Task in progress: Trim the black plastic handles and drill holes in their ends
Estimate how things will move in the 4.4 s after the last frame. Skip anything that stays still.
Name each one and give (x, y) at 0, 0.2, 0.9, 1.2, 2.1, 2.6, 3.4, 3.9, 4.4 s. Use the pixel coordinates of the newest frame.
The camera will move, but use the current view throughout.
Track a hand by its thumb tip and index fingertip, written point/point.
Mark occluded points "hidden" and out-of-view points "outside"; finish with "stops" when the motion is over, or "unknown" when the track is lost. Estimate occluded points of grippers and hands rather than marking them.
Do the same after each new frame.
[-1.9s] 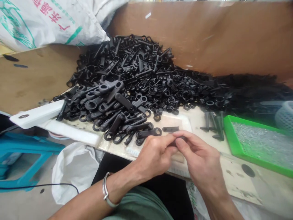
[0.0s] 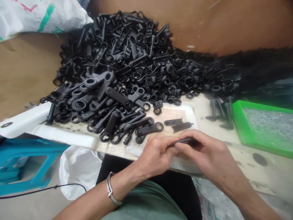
black plastic ring-end handle: (182, 141) (182, 139) (187, 155) (150, 122) hidden hidden hidden hidden hidden
black plastic ring-end handle: (213, 110) (213, 110) (213, 110) (213, 110) (211, 118) (207, 120) (197, 145) (191, 156) (183, 138)
flat black handle cover: (182, 127) (182, 127) (182, 127) (180, 125) (240, 131) (238, 127) (225, 156) (196, 151) (186, 138)
left hand: (183, 148)/(191, 143) (182, 145)/(187, 141) (173, 156)/(180, 152) (156, 133)/(160, 127) (157, 134)/(165, 129) (183, 129)/(193, 129) (215, 147)/(211, 146) (204, 149)/(212, 158) (182, 150)/(194, 146)
right hand: (179, 142)/(177, 140) (175, 140)/(176, 140) (191, 152)/(187, 147) (188, 129)/(183, 123) (241, 132)/(237, 126) (246, 132)/(237, 127) (230, 145)/(226, 135) (204, 140)/(196, 128) (192, 141)/(184, 124)

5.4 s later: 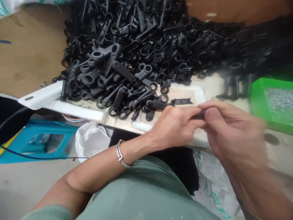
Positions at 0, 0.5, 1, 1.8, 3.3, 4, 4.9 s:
black plastic ring-end handle: (197, 116) (193, 96) (195, 116) (194, 123) (166, 93) hidden hidden
black plastic ring-end handle: (227, 87) (227, 87) (227, 87) (227, 87) (210, 93) (187, 107) (183, 109)
flat black handle cover: (199, 115) (196, 92) (199, 115) (198, 123) hidden hidden hidden
flat black handle cover: (181, 101) (181, 101) (181, 101) (181, 101) (217, 104) (207, 109) (189, 104)
left hand: (201, 120)/(205, 123) (202, 96)/(205, 93) (188, 119)/(193, 117) (186, 122)/(193, 124) (172, 98)/(178, 93) (192, 102)/(196, 98) (184, 111)/(195, 97)
right hand: (200, 106)/(197, 105) (190, 108)/(192, 100) (197, 118)/(194, 110) (190, 122)/(193, 125) (229, 108)/(221, 105) (213, 106)/(208, 105) (191, 103)/(196, 90)

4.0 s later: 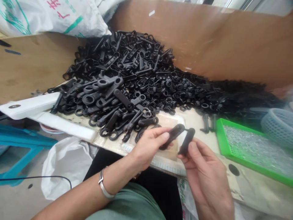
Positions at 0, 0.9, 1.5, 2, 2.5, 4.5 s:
black plastic ring-end handle: (172, 137) (168, 137) (170, 137) (173, 133) (185, 150) (151, 130)
black plastic ring-end handle: (206, 123) (206, 123) (206, 123) (206, 123) (206, 123) (162, 142)
flat black handle cover: (187, 142) (173, 134) (173, 136) (172, 128) (190, 149) hidden
left hand: (175, 134)/(178, 130) (169, 140)/(178, 130) (174, 140)/(179, 133) (182, 134)/(181, 131) (182, 155)/(187, 155) (157, 144)/(163, 136)
right hand: (190, 141)/(187, 138) (175, 135)/(179, 124) (175, 133)/(176, 129) (175, 138)/(181, 128) (185, 150)/(185, 143) (204, 133)/(204, 129)

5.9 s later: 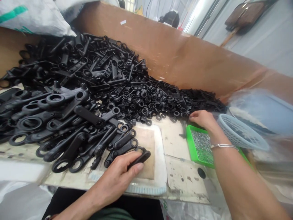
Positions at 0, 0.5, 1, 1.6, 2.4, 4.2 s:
black plastic ring-end handle: (139, 161) (134, 163) (132, 163) (133, 163) (143, 161) (121, 139)
flat black handle cover: hidden (193, 121) (173, 133) (138, 155) (146, 158) hidden
flat black handle cover: hidden hidden hidden (153, 161) hidden (162, 155)
left hand: (143, 163)/(145, 167) (142, 156)/(144, 169) (137, 152)/(146, 159) (138, 152)/(148, 153) (144, 170)/(151, 151) (116, 140)/(125, 133)
right hand: (189, 117)/(191, 117) (199, 115)/(202, 114) unknown

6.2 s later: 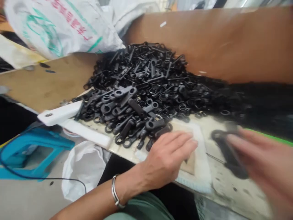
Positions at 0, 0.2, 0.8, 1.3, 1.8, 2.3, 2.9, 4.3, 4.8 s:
black plastic ring-end handle: (229, 153) (216, 165) (182, 151) (181, 153) (181, 153) (181, 152) (171, 164) (171, 141) (170, 140)
flat black handle cover: hidden hidden (210, 166) (185, 146) (185, 145) (185, 149) (175, 164) hidden hidden
left hand: (187, 154)/(199, 146) (197, 160)/(210, 155) (186, 147)/(191, 154) (182, 149)/(193, 144) (186, 156)/(195, 150) (183, 161)/(194, 153) (168, 171)/(175, 166) (180, 142)/(182, 138) (172, 144)/(178, 141)
right hand: (217, 139)/(217, 133) (208, 146)/(204, 138) (209, 163)/(203, 157) (186, 144)/(187, 140) (186, 145)/(184, 141) (188, 146)/(185, 133) (220, 164)/(216, 163) unknown

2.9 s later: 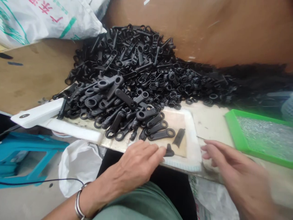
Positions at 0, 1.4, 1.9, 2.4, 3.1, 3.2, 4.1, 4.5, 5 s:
black plastic ring-end handle: (163, 152) (162, 129) stops
light blue plastic basket: outside outside outside outside outside outside outside outside (202, 121)
left hand: (160, 158)/(166, 152) (170, 129)/(172, 125) (163, 132)/(169, 129) (158, 134)/(167, 130) (160, 134)/(167, 133) (158, 135)/(166, 133) (158, 137)/(164, 134) (163, 136)/(167, 133) (165, 135)/(166, 137)

